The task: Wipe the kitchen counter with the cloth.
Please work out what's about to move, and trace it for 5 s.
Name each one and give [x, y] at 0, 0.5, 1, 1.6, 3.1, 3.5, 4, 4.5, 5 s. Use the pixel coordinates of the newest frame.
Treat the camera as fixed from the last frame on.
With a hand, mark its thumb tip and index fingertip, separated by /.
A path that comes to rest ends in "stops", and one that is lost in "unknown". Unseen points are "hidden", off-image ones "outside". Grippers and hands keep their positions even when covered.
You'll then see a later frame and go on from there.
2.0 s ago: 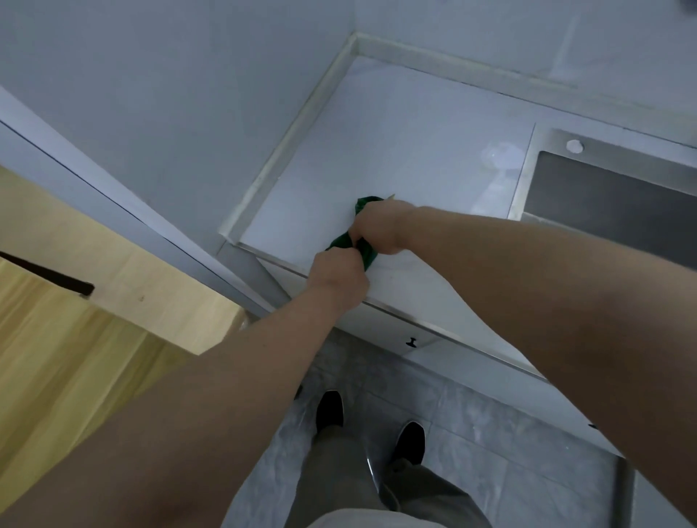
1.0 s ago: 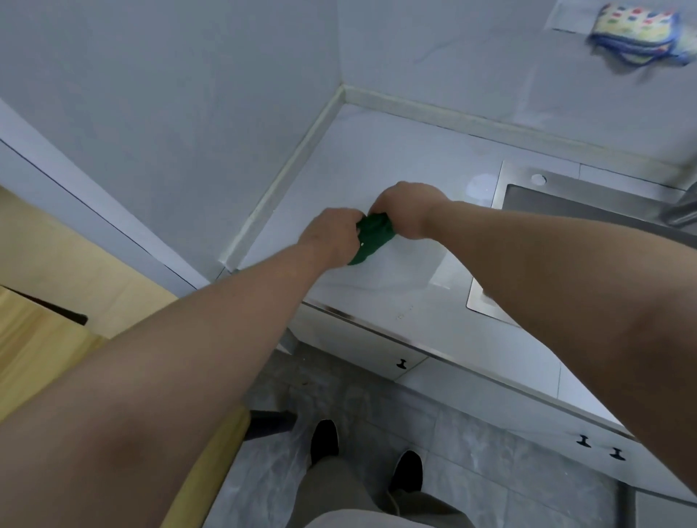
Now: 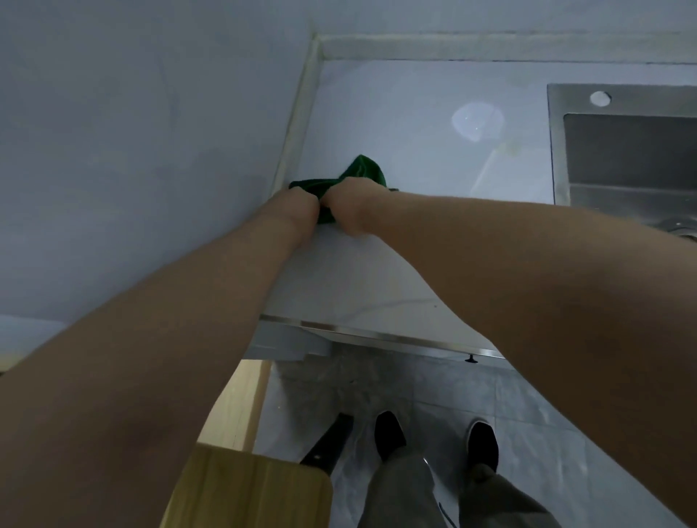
green cloth: [343, 185] [327, 230] [416, 264] [513, 275] outside outside outside outside outside
left hand: [298, 217]/[298, 216] [295, 285]/[297, 277] [410, 310]/[410, 318] [507, 330]/[503, 335] outside outside outside outside outside
right hand: [347, 215]/[338, 207] [340, 264]/[324, 259] [448, 264]/[443, 268] [544, 279]/[545, 286] outside outside outside outside outside

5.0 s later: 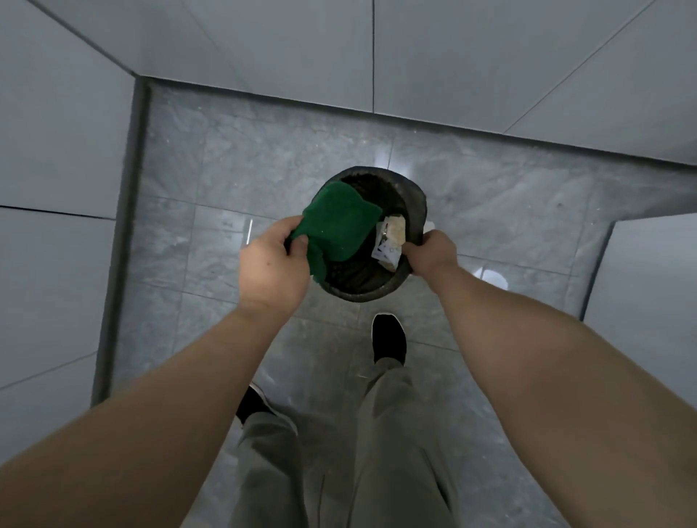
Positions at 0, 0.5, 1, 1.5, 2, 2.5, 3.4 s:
green cloth: [335, 223] outside outside hidden outside outside outside
waste basket with black liner: [365, 234] [207, 305] outside outside outside outside outside
left hand: [296, 235]/[307, 217] outside unknown
right hand: [403, 246]/[411, 252] [217, 328]/[242, 329] outside outside outside outside outside

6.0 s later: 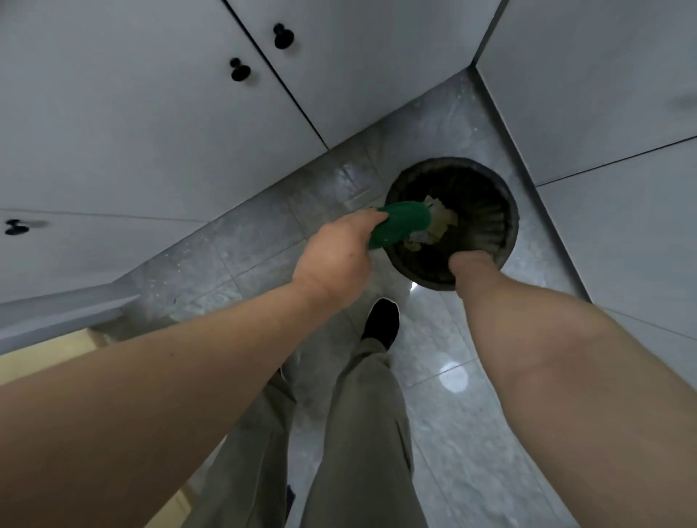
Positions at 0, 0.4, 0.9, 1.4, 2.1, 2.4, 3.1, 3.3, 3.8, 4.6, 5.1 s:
green cloth: [399, 223] [338, 242] hidden hidden outside outside outside outside outside outside outside
waste basket with black liner: [451, 223] [432, 229] stops
left hand: [356, 238]/[378, 209] [263, 274]/[307, 199] unknown
right hand: [454, 260]/[465, 264] [396, 253]/[384, 191] outside unknown

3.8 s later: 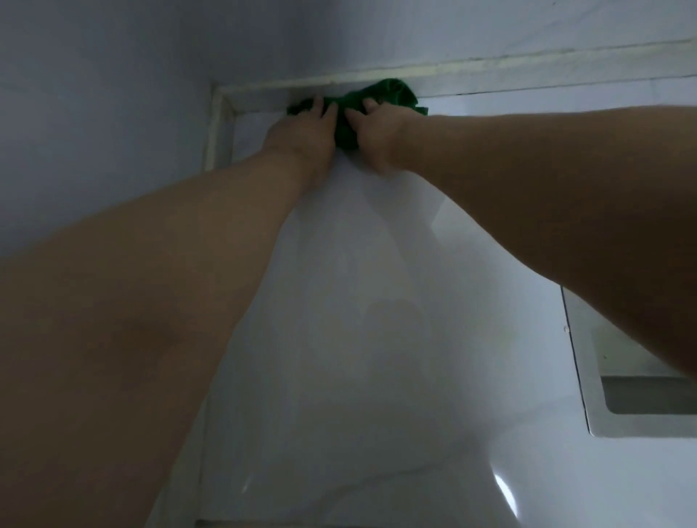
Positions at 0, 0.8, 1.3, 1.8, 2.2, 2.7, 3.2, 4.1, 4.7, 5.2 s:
green cloth: [354, 107] [378, 171] [428, 345] [468, 506] [480, 520] [514, 226] [518, 79] [499, 108] [512, 166] [526, 278]
left hand: [322, 143]/[331, 101] [342, 202]/[348, 188] [389, 390]/[397, 338] outside/[436, 496] outside [457, 211]/[469, 218] [482, 70]/[489, 62] [470, 121]/[485, 89] [488, 185]/[505, 162] [506, 304]/[528, 265]
right hand: [361, 145]/[355, 107] [385, 209]/[399, 209] [453, 400]/[447, 385] outside outside [589, 236]/[535, 228] [573, 71]/[535, 60] [523, 115]/[504, 89] [539, 178]/[527, 177] [562, 298]/[537, 284]

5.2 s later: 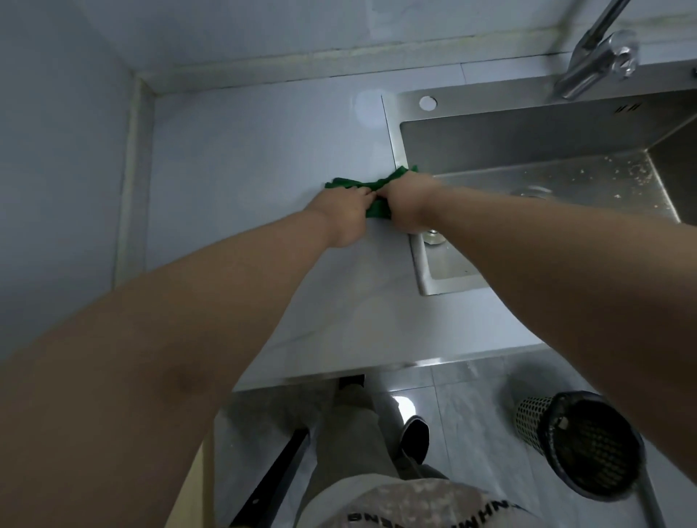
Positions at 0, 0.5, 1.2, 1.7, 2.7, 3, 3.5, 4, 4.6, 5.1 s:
green cloth: [375, 196] [390, 275] [436, 330] [470, 333] [496, 298] [456, 249] [407, 249] [414, 280] [439, 307] [424, 273]
left hand: [358, 212]/[375, 187] [376, 299]/[388, 264] [422, 366]/[425, 327] [457, 365]/[455, 337] [463, 301]/[485, 283] [413, 252]/[450, 238] [379, 277]/[399, 271] [392, 306]/[408, 293] [399, 305]/[433, 301] [376, 274]/[406, 261]
right hand: [398, 207]/[388, 204] [415, 285]/[405, 281] [466, 347]/[442, 334] [501, 348]/[480, 342] [544, 294]/[484, 275] [498, 247]/[452, 227] [425, 280]/[415, 268] [440, 307]/[426, 297] [481, 303]/[449, 294] [477, 261]/[447, 264]

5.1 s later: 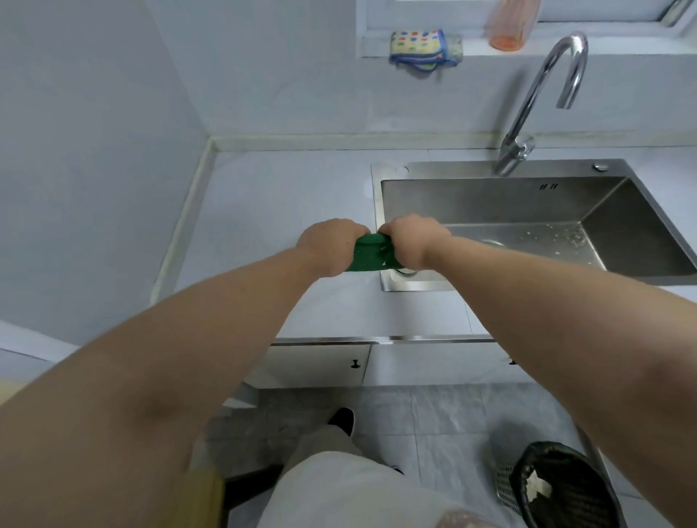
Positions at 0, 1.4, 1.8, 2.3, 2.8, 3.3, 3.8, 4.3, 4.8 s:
green cloth: [372, 253] [690, 410] [683, 504] [609, 512] [600, 502] [655, 502] [684, 426] [418, 240] [333, 194]
left hand: [341, 248]/[362, 246] [686, 375]/[677, 379] [671, 488]/[678, 488] [595, 493]/[602, 503] [608, 498]/[597, 500] [647, 496]/[629, 493] [679, 384]/[665, 387] [388, 223]/[386, 225] [307, 183]/[320, 187]
right hand: [406, 246]/[389, 250] outside outside/[690, 511] outside/[607, 524] [619, 514]/[597, 507] [647, 514]/[673, 490] outside [440, 242]/[444, 238] [359, 186]/[348, 192]

